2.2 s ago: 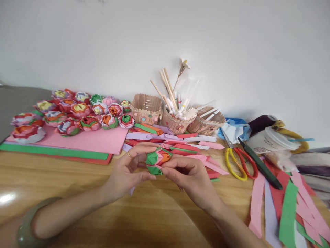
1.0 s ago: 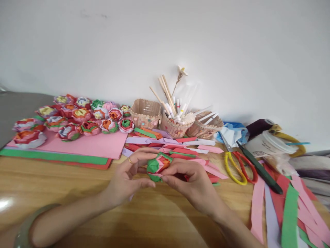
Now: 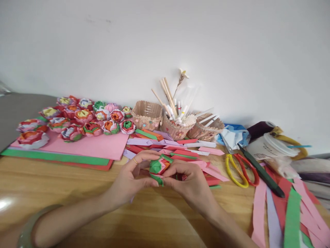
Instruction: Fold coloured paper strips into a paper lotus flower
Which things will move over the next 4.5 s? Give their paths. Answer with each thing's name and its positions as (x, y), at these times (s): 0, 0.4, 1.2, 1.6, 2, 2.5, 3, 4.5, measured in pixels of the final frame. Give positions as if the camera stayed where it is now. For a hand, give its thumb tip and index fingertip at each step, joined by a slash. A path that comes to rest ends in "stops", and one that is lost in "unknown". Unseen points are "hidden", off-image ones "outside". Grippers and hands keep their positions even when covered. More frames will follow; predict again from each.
green, pink and orange paper lotus: (160, 169) (160, 168) (161, 170) (158, 166) (152, 157) (155, 160) (158, 162) (158, 164)
left hand: (159, 184)/(158, 160) (158, 184)/(158, 158) (159, 184)/(159, 161) (159, 176)/(158, 153) (153, 163)/(152, 145) (153, 166)/(154, 145) (151, 167)/(157, 148) (155, 170)/(158, 151)
right hand: (158, 177)/(160, 181) (161, 177)/(161, 182) (163, 180)/(166, 184) (163, 174)/(162, 176) (169, 178)/(155, 167) (176, 167)/(167, 164) (166, 168)/(163, 171) (168, 168)/(159, 170)

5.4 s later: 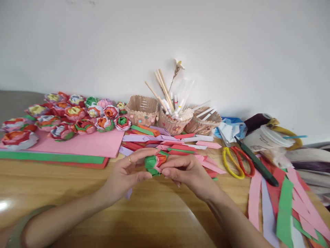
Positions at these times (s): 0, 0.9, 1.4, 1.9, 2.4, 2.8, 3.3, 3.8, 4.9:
green, pink and orange paper lotus: (155, 163) (154, 160) (154, 159) (155, 164) (154, 163) (155, 161) (148, 153) (152, 155) (154, 157)
left hand: (153, 173)/(154, 152) (152, 167)/(155, 149) (153, 166)/(154, 148) (155, 173)/(156, 153) (154, 172)/(155, 152) (154, 168)/(155, 149) (149, 160)/(146, 141) (146, 159)/(150, 140) (150, 164)/(153, 142)
right hand: (160, 172)/(158, 174) (163, 161)/(158, 169) (161, 161)/(155, 166) (157, 168)/(158, 174) (159, 164)/(158, 173) (158, 164)/(157, 170) (161, 171)/(149, 162) (167, 160)/(159, 158) (163, 162)/(158, 162)

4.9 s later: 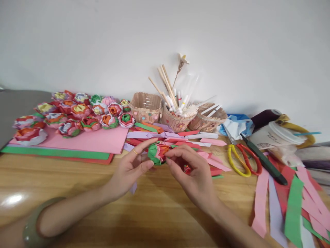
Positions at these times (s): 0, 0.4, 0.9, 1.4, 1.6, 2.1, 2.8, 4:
left hand: (154, 160)/(157, 138) (157, 162)/(163, 142) (158, 163)/(162, 142) (157, 165)/(163, 144) stops
right hand: (167, 158)/(162, 158) (166, 161)/(162, 168) (170, 161)/(163, 161) (164, 162)/(164, 168) (163, 162)/(165, 168) (163, 160)/(163, 166) (163, 166)/(160, 169) (164, 163)/(162, 169)

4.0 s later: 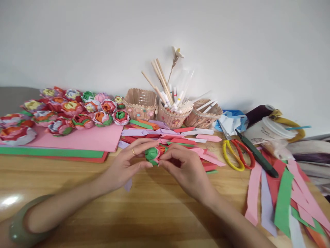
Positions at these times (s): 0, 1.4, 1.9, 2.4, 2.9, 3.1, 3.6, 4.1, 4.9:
left hand: (150, 161)/(159, 143) (151, 166)/(155, 145) (153, 162)/(157, 143) (153, 168)/(156, 147) (153, 166)/(155, 144) (153, 164)/(156, 144) (151, 165)/(154, 145) (152, 169)/(155, 147) (153, 170)/(158, 148)

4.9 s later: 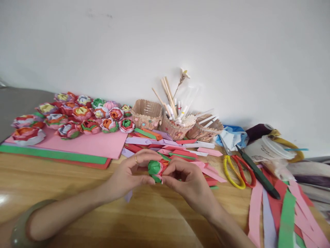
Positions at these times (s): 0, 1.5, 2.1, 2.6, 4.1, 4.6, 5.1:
green, pink and orange paper lotus: (157, 171) (156, 163) stops
left hand: (156, 182)/(161, 160) (154, 175)/(155, 153) (156, 172)/(157, 151) (155, 174)/(159, 153) (157, 169)/(162, 151) (156, 168)/(158, 151) (155, 172)/(160, 152)
right hand: (159, 176)/(162, 182) (162, 170)/(160, 175) (164, 168)/(162, 173) (164, 167)/(160, 171) (166, 170)/(161, 173) (164, 165)/(159, 172) (159, 169)/(160, 172)

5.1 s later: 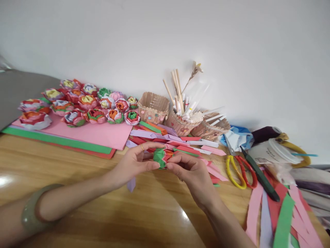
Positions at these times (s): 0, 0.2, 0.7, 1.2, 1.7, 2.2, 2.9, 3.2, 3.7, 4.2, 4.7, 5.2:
left hand: (161, 165)/(166, 147) (161, 166)/(165, 148) (160, 169)/(165, 149) (162, 173)/(165, 151) (161, 172)/(165, 151) (159, 160)/(157, 142) (159, 162)/(157, 136) (161, 170)/(162, 145) (160, 170)/(164, 148) (160, 170)/(165, 150) (159, 164)/(164, 148) (159, 166)/(164, 150)
right hand: (165, 163)/(166, 166) (168, 160)/(168, 169) (165, 166)/(166, 171) (166, 168)/(168, 173) (162, 170)/(168, 173) (175, 166)/(167, 156) (180, 160)/(172, 157) (172, 161)/(167, 163) (170, 164)/(166, 167) (174, 163)/(168, 164) (170, 161)/(166, 168) (169, 160)/(166, 168)

